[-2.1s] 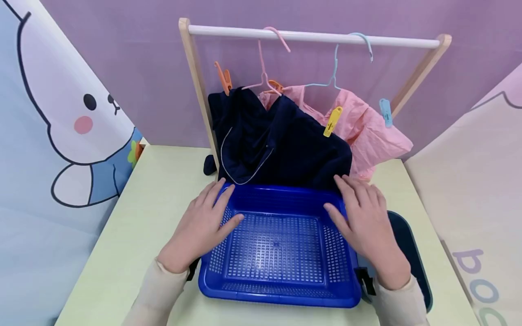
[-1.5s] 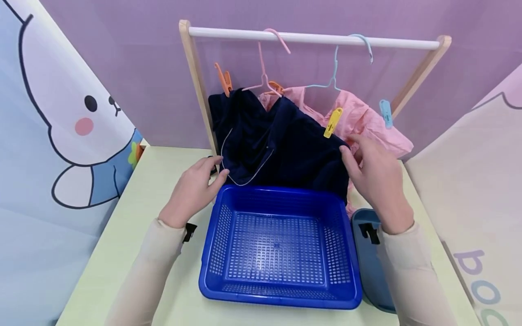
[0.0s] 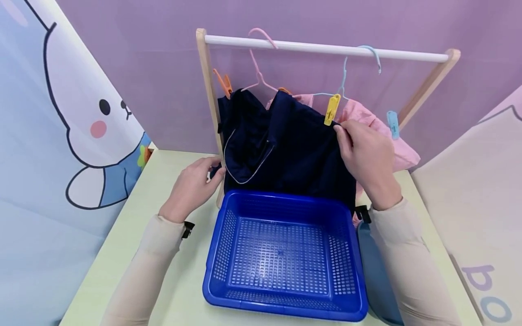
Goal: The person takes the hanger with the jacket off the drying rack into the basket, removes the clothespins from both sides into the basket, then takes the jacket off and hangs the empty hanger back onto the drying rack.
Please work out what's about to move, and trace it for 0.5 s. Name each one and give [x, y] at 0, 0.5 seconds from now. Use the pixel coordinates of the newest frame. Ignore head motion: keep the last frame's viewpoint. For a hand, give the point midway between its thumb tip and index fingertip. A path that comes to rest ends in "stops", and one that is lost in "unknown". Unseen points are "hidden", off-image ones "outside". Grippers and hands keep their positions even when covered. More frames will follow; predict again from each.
pink hanger: [260, 80] [250, 76]
yellow clothespin: [332, 110] [323, 99]
right hand: [338, 130] [333, 121]

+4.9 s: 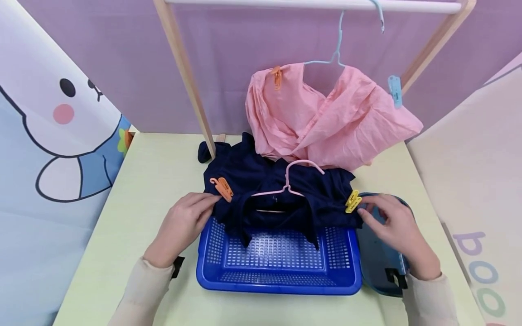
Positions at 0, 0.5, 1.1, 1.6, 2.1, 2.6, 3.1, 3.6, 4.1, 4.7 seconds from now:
yellow clothespin: [353, 202] [352, 201] [352, 199] [354, 198] [378, 196] [383, 199] [373, 214] [366, 209] [356, 204] [356, 204]
right hand: [359, 208] [355, 196] [355, 194] [359, 193] [385, 191] [387, 197] [372, 211] [368, 211] [372, 203] [310, 202]

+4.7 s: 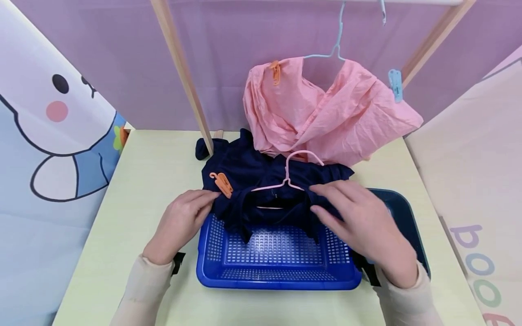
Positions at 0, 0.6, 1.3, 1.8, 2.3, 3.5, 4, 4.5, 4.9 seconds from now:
orange clothespin: [223, 184] [223, 184] [219, 182] [217, 182] [214, 188] [364, 195] [382, 210] [377, 218] [369, 224]
right hand: [311, 198] [236, 188] [217, 187] [215, 186] [208, 190] [362, 197] [377, 212] [377, 220] [369, 205]

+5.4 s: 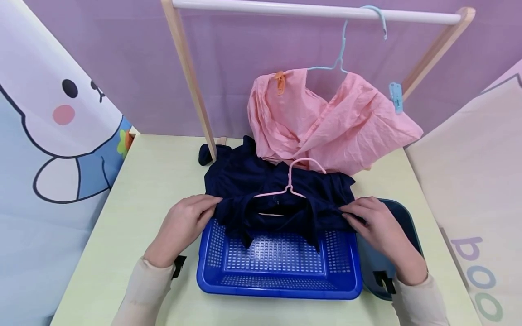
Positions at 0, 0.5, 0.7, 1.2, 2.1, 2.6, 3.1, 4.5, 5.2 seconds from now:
navy jacket: [278, 188] [279, 189] [279, 189] [275, 187] [275, 190] [271, 196] [270, 197] [272, 199] [269, 201]
pink hanger: [290, 187] [290, 188] [289, 188] [287, 184] [296, 188] [313, 187] [327, 185] [324, 185] [335, 191]
right hand: [341, 215] [344, 215] [344, 215] [330, 209] [316, 201] [333, 197] [345, 195] [341, 194] [350, 196]

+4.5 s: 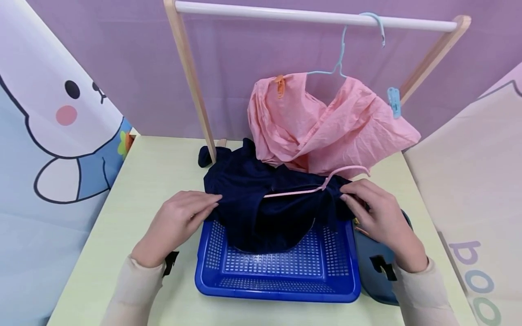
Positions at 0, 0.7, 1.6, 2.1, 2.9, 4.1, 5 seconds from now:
pink hanger: [323, 187] [333, 193] [337, 199] [330, 191] [307, 191] [268, 191] [208, 193]
left hand: [215, 205] [193, 194] [188, 185] [201, 192] [242, 205] [203, 206] [144, 217]
right hand: [339, 197] [348, 199] [359, 203] [348, 197] [328, 197] [328, 203] [331, 202]

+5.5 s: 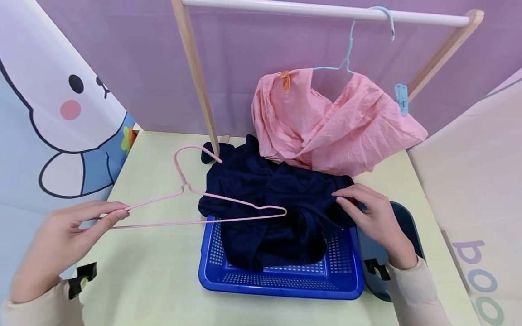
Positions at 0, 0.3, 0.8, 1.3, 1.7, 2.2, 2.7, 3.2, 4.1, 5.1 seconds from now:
pink hanger: [187, 191] [168, 182] [214, 136] [236, 118] [223, 105] [220, 59] [217, 59] [201, 66] stops
left hand: [120, 215] [106, 209] [175, 186] [203, 189] [184, 187] [191, 135] [183, 126] [168, 129] [150, 152] [206, 210]

